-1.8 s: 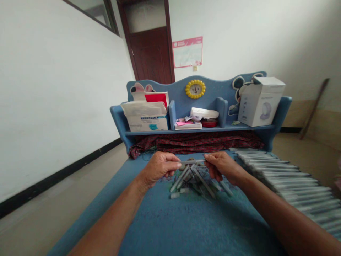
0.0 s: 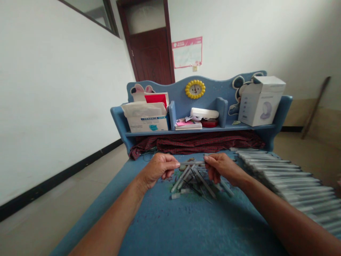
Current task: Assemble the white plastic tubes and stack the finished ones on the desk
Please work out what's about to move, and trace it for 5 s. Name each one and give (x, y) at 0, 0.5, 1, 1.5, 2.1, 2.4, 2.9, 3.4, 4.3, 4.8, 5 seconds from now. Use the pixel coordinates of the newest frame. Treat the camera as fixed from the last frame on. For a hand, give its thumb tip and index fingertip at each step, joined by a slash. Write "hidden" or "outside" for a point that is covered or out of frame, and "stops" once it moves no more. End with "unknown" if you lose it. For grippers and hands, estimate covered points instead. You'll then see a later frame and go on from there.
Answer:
translucent white plastic tube: (192, 164) (192, 164) (191, 164) (183, 165) (176, 161) (182, 165) (192, 175) (189, 170) (201, 184) (232, 167) (212, 161)
left hand: (180, 165)/(177, 170) (180, 165)/(177, 170) (180, 165)/(177, 170) (173, 166)/(170, 171) (167, 163)/(164, 167) (174, 167)/(170, 172) (186, 175)/(182, 180) (182, 164)/(180, 168) (194, 176)/(183, 189) (150, 170)/(143, 189) (176, 166)/(171, 176)
right hand: (204, 156)/(207, 168) (202, 161)/(207, 168) (206, 158)/(210, 158) (210, 160)/(214, 157) (223, 162)/(219, 161) (221, 175)/(216, 177) (202, 176)/(198, 169) (197, 174)/(201, 182) (212, 190)/(221, 198) (240, 173)/(248, 183) (216, 166)/(219, 171)

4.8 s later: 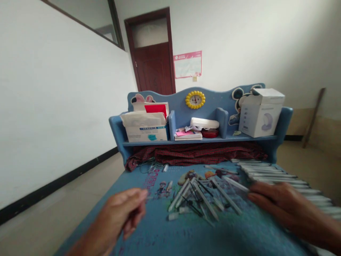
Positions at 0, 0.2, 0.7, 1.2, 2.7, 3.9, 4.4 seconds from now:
translucent white plastic tube: (237, 185) (215, 176) (206, 181) hidden hidden hidden hidden
left hand: (148, 189)/(139, 212) (176, 183)/(171, 195) (176, 182)/(176, 185) (174, 183)/(174, 188) (173, 175)/(173, 179) (171, 173)/(172, 177) (171, 172)/(171, 176)
right hand: (247, 192)/(256, 205) (219, 182)/(223, 188) (212, 186)/(215, 186) (219, 174)/(220, 168) (193, 199)/(200, 209) (196, 193)/(200, 201) (193, 195)/(194, 188)

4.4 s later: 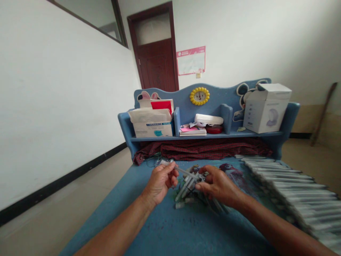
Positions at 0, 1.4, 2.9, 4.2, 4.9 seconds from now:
translucent white plastic tube: (186, 173) (185, 172) (169, 162) (186, 181) (205, 201)
left hand: (176, 163)/(177, 167) (174, 163)/(176, 167) (160, 158)/(162, 160) (182, 170)/(179, 177) (200, 199)/(188, 212)
right hand: (197, 185)/(198, 178) (201, 183)/(204, 185) (214, 187)/(216, 191) (195, 190)/(200, 198) (214, 206)/(224, 215)

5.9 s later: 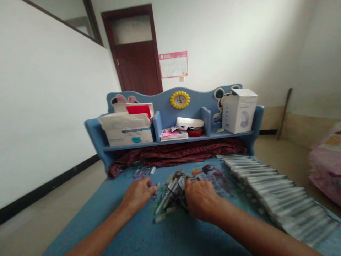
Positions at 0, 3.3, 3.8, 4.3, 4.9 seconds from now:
translucent white plastic tube: hidden hidden (277, 183) (254, 186) (191, 189)
right hand: (191, 196)/(188, 190) (302, 181)/(292, 176) (315, 178)/(304, 177) (298, 179)/(293, 183) (225, 173)/(218, 183)

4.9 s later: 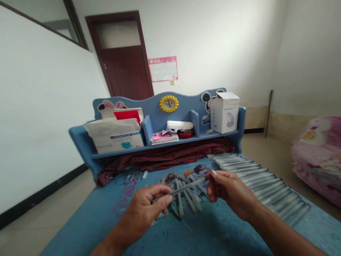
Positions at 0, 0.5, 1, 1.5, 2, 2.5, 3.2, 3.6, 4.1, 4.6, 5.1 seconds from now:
translucent white plastic tube: (181, 189) (182, 190) (184, 192) (186, 195) (185, 191) (186, 192) (185, 194) (185, 193) (184, 194) (152, 182) (168, 188)
thin dark pen refill: hidden hidden hidden hidden hidden hidden hidden hidden hidden (200, 181) (186, 199)
left hand: (171, 198)/(173, 198) (172, 199)/(173, 198) (172, 197)/(170, 205) (173, 195)/(169, 207) (171, 193)/(169, 207) (173, 192)/(169, 205) (172, 193)/(168, 207) (171, 191)/(166, 205) (171, 193)/(167, 206) (143, 184)/(140, 192) (158, 190)/(153, 199)
right hand: (211, 172)/(206, 182) (207, 174)/(207, 189) (202, 185)/(208, 196) (206, 198)/(206, 194) (205, 190)/(208, 194) (205, 187)/(209, 197) (204, 191)/(209, 199) (207, 193)/(209, 191) (205, 192)/(205, 196) (209, 183)/(209, 189) (199, 196)/(197, 197)

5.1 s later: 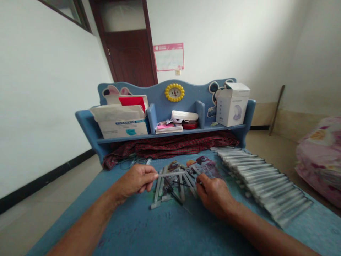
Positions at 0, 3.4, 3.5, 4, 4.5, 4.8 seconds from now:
translucent white plastic tube: hidden hidden hidden (260, 175) (265, 170) (242, 176)
left hand: (161, 175)/(156, 183) (188, 193)/(184, 197) (187, 195)/(183, 201) (185, 198)/(182, 203) (184, 197)/(181, 204) (187, 199)/(185, 204)
right hand: (200, 184)/(198, 185) (289, 170)/(279, 165) (287, 171)/(278, 166) (284, 170)/(279, 167) (295, 161)/(295, 158) (273, 164)/(273, 162)

